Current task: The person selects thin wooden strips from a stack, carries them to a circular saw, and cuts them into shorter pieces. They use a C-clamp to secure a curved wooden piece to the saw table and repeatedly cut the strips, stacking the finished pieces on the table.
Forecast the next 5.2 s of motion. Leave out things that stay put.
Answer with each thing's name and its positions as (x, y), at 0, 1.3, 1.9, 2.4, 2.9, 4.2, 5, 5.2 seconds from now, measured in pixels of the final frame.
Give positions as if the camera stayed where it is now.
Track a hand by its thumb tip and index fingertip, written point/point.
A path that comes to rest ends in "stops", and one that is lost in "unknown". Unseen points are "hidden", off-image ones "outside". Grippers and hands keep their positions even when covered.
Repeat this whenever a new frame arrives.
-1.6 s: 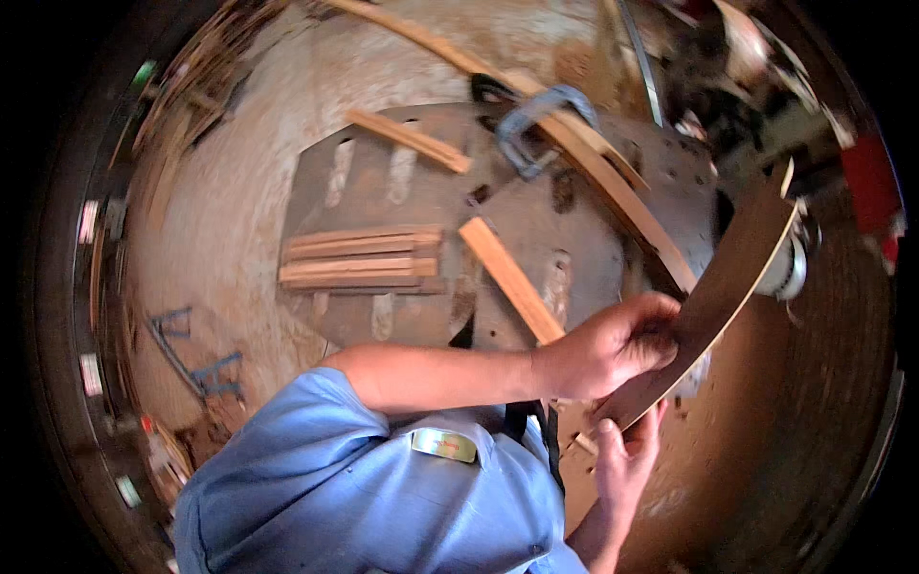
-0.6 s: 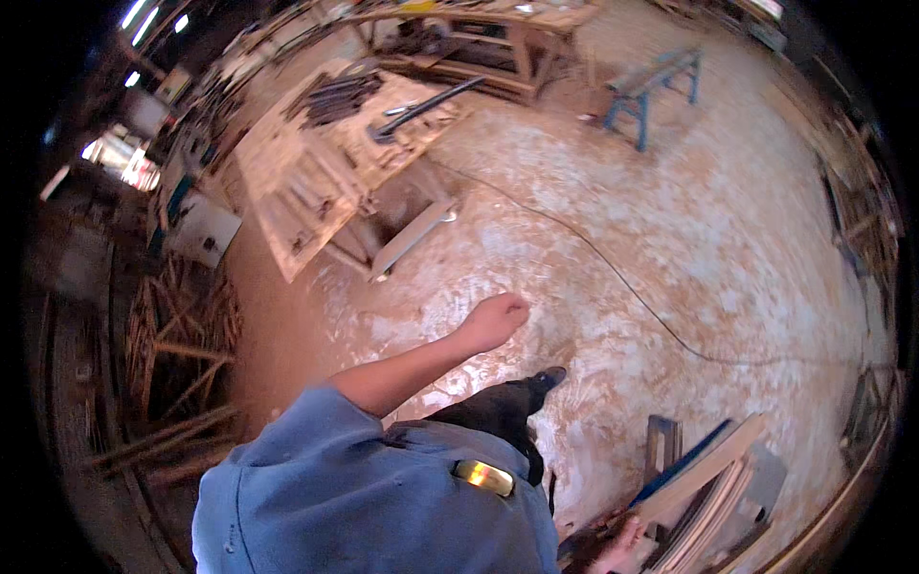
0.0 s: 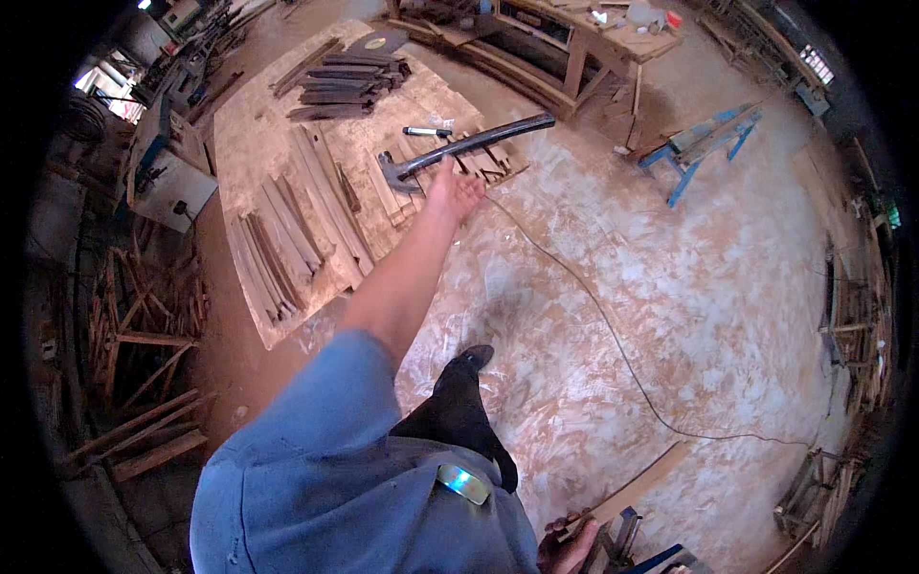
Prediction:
light curved wooden strip with tenon ends: (632, 491) (627, 560) outside outside outside outside outside outside
claw hammer with dark handle: (462, 146) (653, 329) outside outside outside outside outside outside
left hand: (448, 160)/(469, 176) (692, 279)/(680, 285) outside outside outside outside outside outside
right hand: (594, 522)/(586, 514) (570, 572)/(567, 562) outside outside outside outside outside outside

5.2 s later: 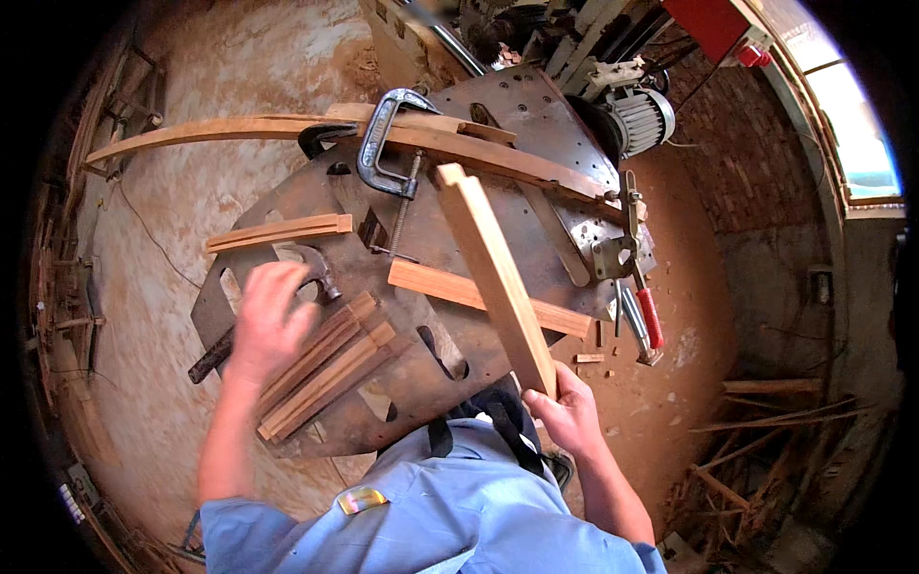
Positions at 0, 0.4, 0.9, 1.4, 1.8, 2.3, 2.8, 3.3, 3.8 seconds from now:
light curved wooden strip with tenon ends: (495, 280) (554, 303) (588, 158) (581, 164) stops
slotted metal sliding saw table: (424, 265) (424, 265) (424, 265) (424, 265) (424, 265) (424, 265) (465, 241) (463, 237) (468, 231)
left hand: (313, 313)/(309, 271) (570, 345)/(592, 295) (575, 174)/(601, 142) (588, 176)/(603, 159) (587, 184)/(595, 171) (572, 203)/(590, 170) (566, 197)/(590, 170) (559, 193)/(582, 168) (557, 190)/(586, 167)
right hand: (525, 396)/(532, 368) (624, 346)/(624, 316) (700, 315)/(720, 289) (650, 340)/(653, 323) (651, 343)/(651, 328) (631, 356)/(630, 347) (594, 300)/(576, 305) (588, 290)/(567, 295) (586, 286)/(565, 291)

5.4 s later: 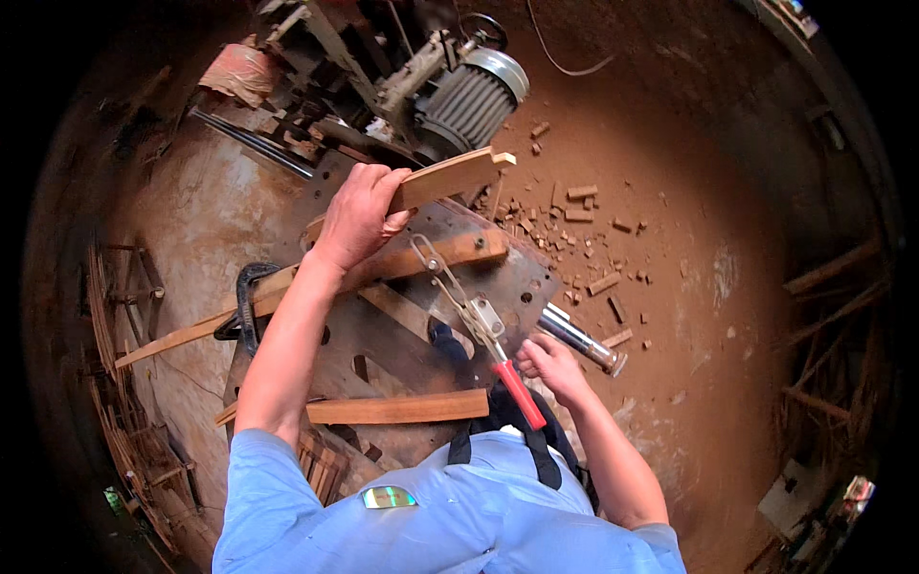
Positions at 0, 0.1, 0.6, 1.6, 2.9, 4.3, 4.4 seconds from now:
light curved wooden strip with tenon ends: (409, 189) (395, 181) (265, 204) (428, 223) (418, 236) stops
left hand: (402, 212)/(407, 176) (380, 203)/(390, 160) (243, 247)/(283, 165) (429, 238)/(432, 210) (418, 275)/(417, 238) (407, 263)/(405, 234) (407, 263)/(406, 234)
right hand: (527, 341)/(521, 347) (547, 327)/(543, 323) (467, 309)/(488, 230) (535, 216)/(536, 200) (574, 336)/(564, 341) (503, 329)/(486, 342) (503, 329)/(486, 341)

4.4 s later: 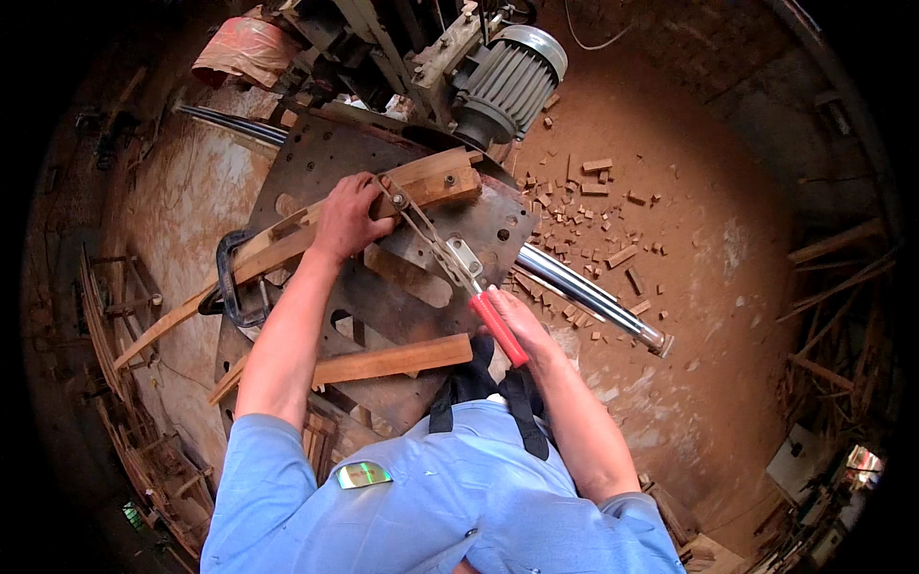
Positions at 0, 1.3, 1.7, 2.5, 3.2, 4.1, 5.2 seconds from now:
light curved wooden strip with tenon ends: (391, 182) (370, 142) (250, 280) (258, 467) (259, 458) stops
light grooved wooden strip with tenon ends: (227, 382) (227, 382) (227, 382) (227, 382) (227, 382) (249, 259) (399, 183)
slotted metal sliding saw table: (366, 294) (376, 298) (378, 308) (383, 322) (393, 300) stops
left hand: (385, 216)/(381, 186) (350, 166)/(354, 131) (249, 318)/(229, 286) (268, 482)/(253, 467) (236, 409)/(223, 394) (256, 286)/(239, 262) (413, 190)/(416, 178)
right hand: (493, 283)/(476, 300) (500, 300)/(491, 317) (513, 294)/(507, 307) (566, 278)/(551, 294) (564, 395)/(561, 410) (619, 364)/(612, 373) (635, 366)/(626, 375)

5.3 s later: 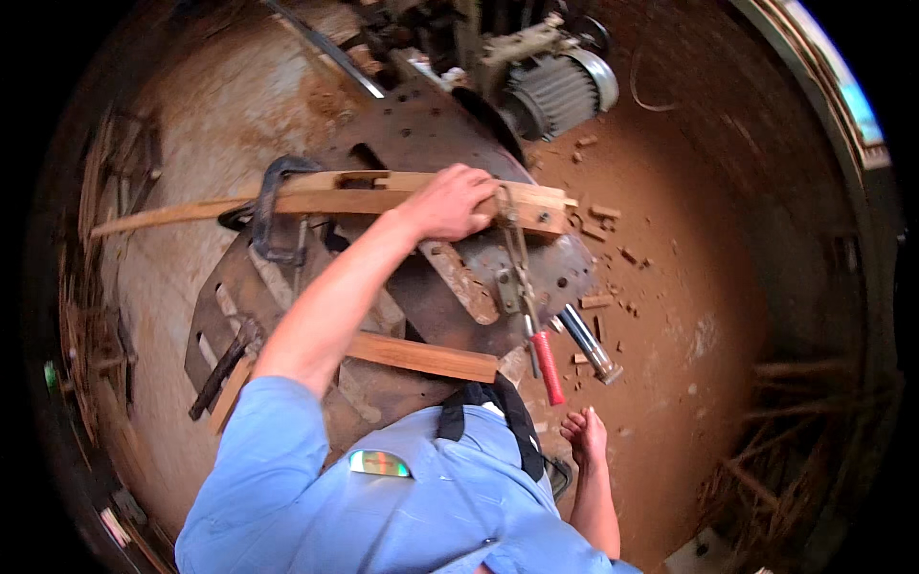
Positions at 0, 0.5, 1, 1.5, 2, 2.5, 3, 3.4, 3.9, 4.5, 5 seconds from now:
light grooved wooden strip with tenon ends: (481, 188) (484, 185) (485, 185) (478, 182) (480, 185) (485, 126) (483, 139) (516, 156) (486, 192) (471, 187) (481, 185)
slotted metal sliding saw table: (391, 270) (391, 270) (378, 254) (383, 248) (396, 263) (395, 272) (395, 272) (395, 272) (395, 272) (395, 272) (398, 265)
left hand: (485, 214)/(496, 187) (472, 218)/(488, 190) (464, 214)/(488, 185) (466, 210)/(483, 180) (472, 207)/(479, 172) (495, 145)/(487, 118) (472, 127)/(480, 100) (472, 137)/(479, 116) (488, 204)/(475, 183) (464, 229)/(475, 183) (453, 221)/(468, 182)
right hand: (592, 407)/(582, 412) (550, 344)/(535, 344) (518, 309)/(498, 316) (517, 299)/(493, 306) (527, 315)/(505, 328) (563, 318)/(553, 319) (604, 206)/(592, 195) (621, 186)/(614, 181) (593, 211)/(593, 204) (606, 234)/(598, 229) (529, 310)/(513, 320)

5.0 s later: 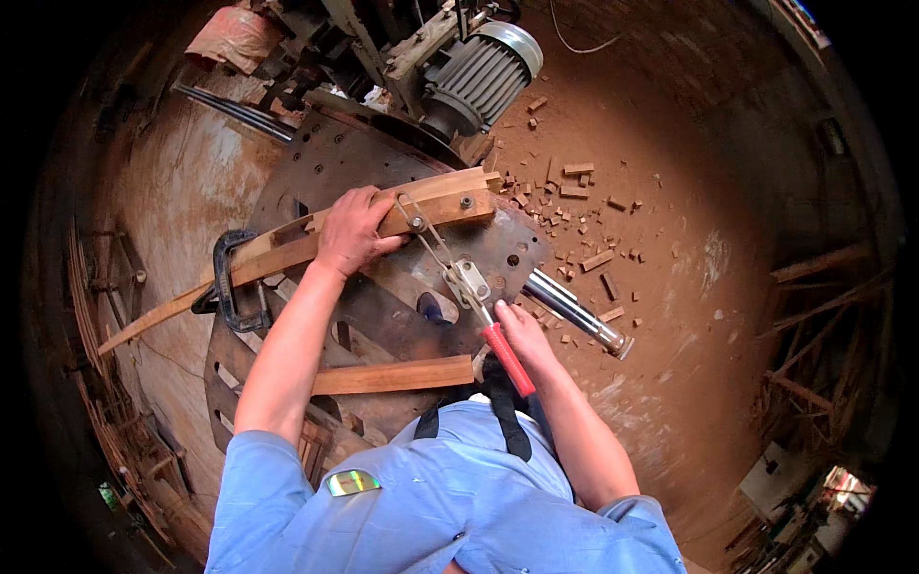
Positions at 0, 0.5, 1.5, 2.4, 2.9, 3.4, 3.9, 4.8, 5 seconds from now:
light grooved wooden strip with tenon ends: (402, 194) (402, 193) (404, 196) (225, 436) (249, 449) (244, 458) stops
dark brown wooden strip: hidden hidden hidden (312, 477) (312, 477) (312, 477) (278, 443) (421, 190) (415, 192)
slotted metal sliding saw table: (366, 294) (364, 293) (368, 294) (344, 342) (340, 350) (334, 350) (340, 344) (362, 303) (364, 302)
left hand: (394, 236)/(393, 195) (392, 234)/(389, 197) (415, 202)/(390, 194) (231, 447)/(215, 434) (254, 463)/(236, 449) (333, 480)/(306, 473) (288, 462)/(273, 448) (425, 203)/(422, 176) (419, 203)/(416, 182)
right hand: (500, 300)/(490, 314) (488, 286)/(475, 296) (512, 306)/(505, 313) (511, 313)/(513, 295) (496, 303)/(492, 302) (498, 322)/(497, 306) (513, 282)/(496, 291) (516, 298)/(502, 310) (517, 297)/(506, 304)

